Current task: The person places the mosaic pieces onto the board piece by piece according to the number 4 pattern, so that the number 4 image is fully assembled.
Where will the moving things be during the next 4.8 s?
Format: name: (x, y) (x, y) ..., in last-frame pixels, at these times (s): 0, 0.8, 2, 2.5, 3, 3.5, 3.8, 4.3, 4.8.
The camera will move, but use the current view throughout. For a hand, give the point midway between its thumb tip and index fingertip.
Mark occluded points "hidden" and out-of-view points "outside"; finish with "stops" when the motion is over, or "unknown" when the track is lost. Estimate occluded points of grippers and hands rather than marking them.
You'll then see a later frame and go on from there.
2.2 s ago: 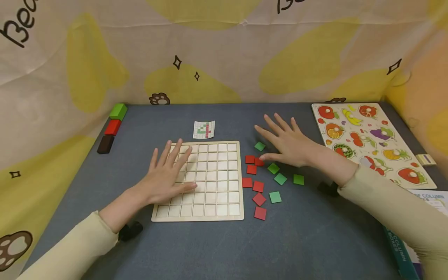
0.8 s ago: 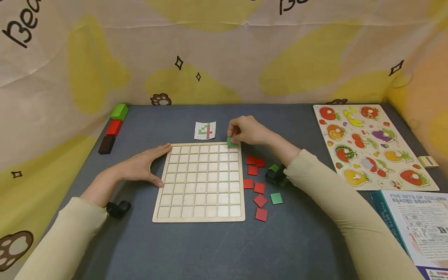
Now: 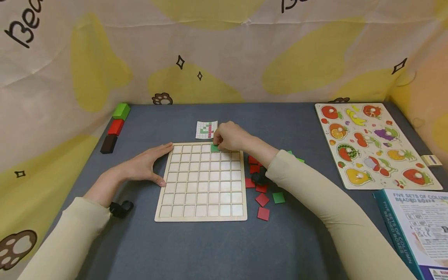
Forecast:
teal green square tile: hidden (288, 155) (204, 153) stops
right hand: (214, 148) (285, 155) (202, 152) (205, 154) (259, 151) (286, 172) (285, 175) (285, 176) (289, 169)

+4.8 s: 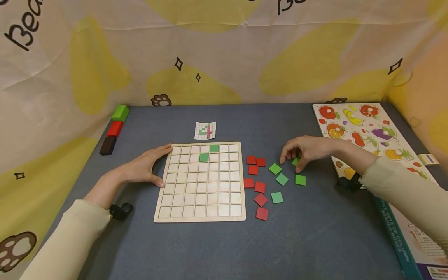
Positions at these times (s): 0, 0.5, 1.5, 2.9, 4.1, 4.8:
bright green square tile: (296, 162) (282, 154) (192, 167) stops
bright green square tile: (275, 169) (275, 169) (275, 169) (276, 169) (182, 172) (181, 178)
right hand: (287, 169) (280, 155) (189, 166) (275, 171) (178, 169) (182, 174)

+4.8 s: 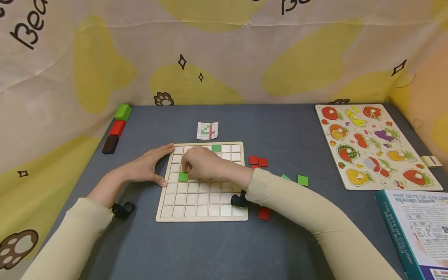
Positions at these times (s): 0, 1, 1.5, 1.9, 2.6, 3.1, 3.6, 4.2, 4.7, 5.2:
teal green square tile: (286, 177) (286, 177) (284, 180) (262, 169) (182, 184) (182, 188) stops
bright green square tile: (302, 180) (302, 180) (302, 180) (302, 180) (302, 180) (302, 180) (302, 180) (303, 180) (267, 169) (196, 176)
right hand: (185, 174) (281, 181) (282, 183) (260, 170) (178, 180) (181, 186) (251, 176) (300, 182) (263, 167) (194, 173)

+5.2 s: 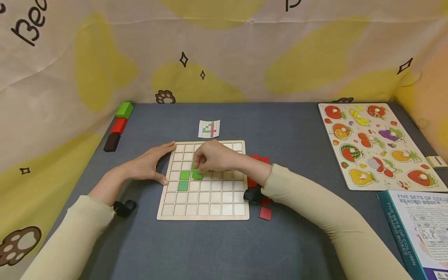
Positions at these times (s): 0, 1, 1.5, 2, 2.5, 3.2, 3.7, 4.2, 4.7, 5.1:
bright green square tile: (197, 174) (194, 186) stops
teal green square tile: (281, 198) (281, 198) (281, 198) (258, 190) (205, 183) stops
red square tile: (255, 157) (255, 157) (255, 157) (255, 157) (255, 157) (255, 157) (255, 159) (248, 149) (217, 154) (217, 156)
right hand: (195, 172) (238, 176) (278, 201) (257, 191) (202, 180) (209, 176) (252, 156) (246, 150) (214, 152) (218, 154)

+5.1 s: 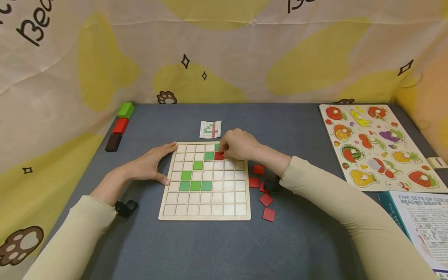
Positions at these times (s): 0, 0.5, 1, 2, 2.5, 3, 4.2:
red square tile: (266, 162) (266, 162) (265, 157) (219, 165) stops
red square tile: (258, 169) (258, 169) (258, 169) (258, 169) (258, 169) (259, 170) (218, 175)
right hand: (220, 155) (259, 160) (263, 157) (216, 164) (236, 165) (258, 173) (222, 172)

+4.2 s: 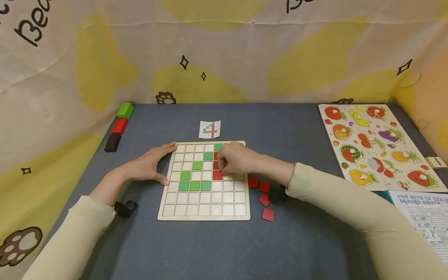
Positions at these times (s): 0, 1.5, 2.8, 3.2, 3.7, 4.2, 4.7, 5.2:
red square tile: (253, 183) (253, 176) (217, 186) stops
red square tile: (264, 187) (264, 187) (264, 187) (267, 187) (235, 186) (216, 197) stops
right hand: (221, 172) (252, 178) (237, 185) (265, 191) (232, 185) (215, 194) (239, 197) (265, 203)

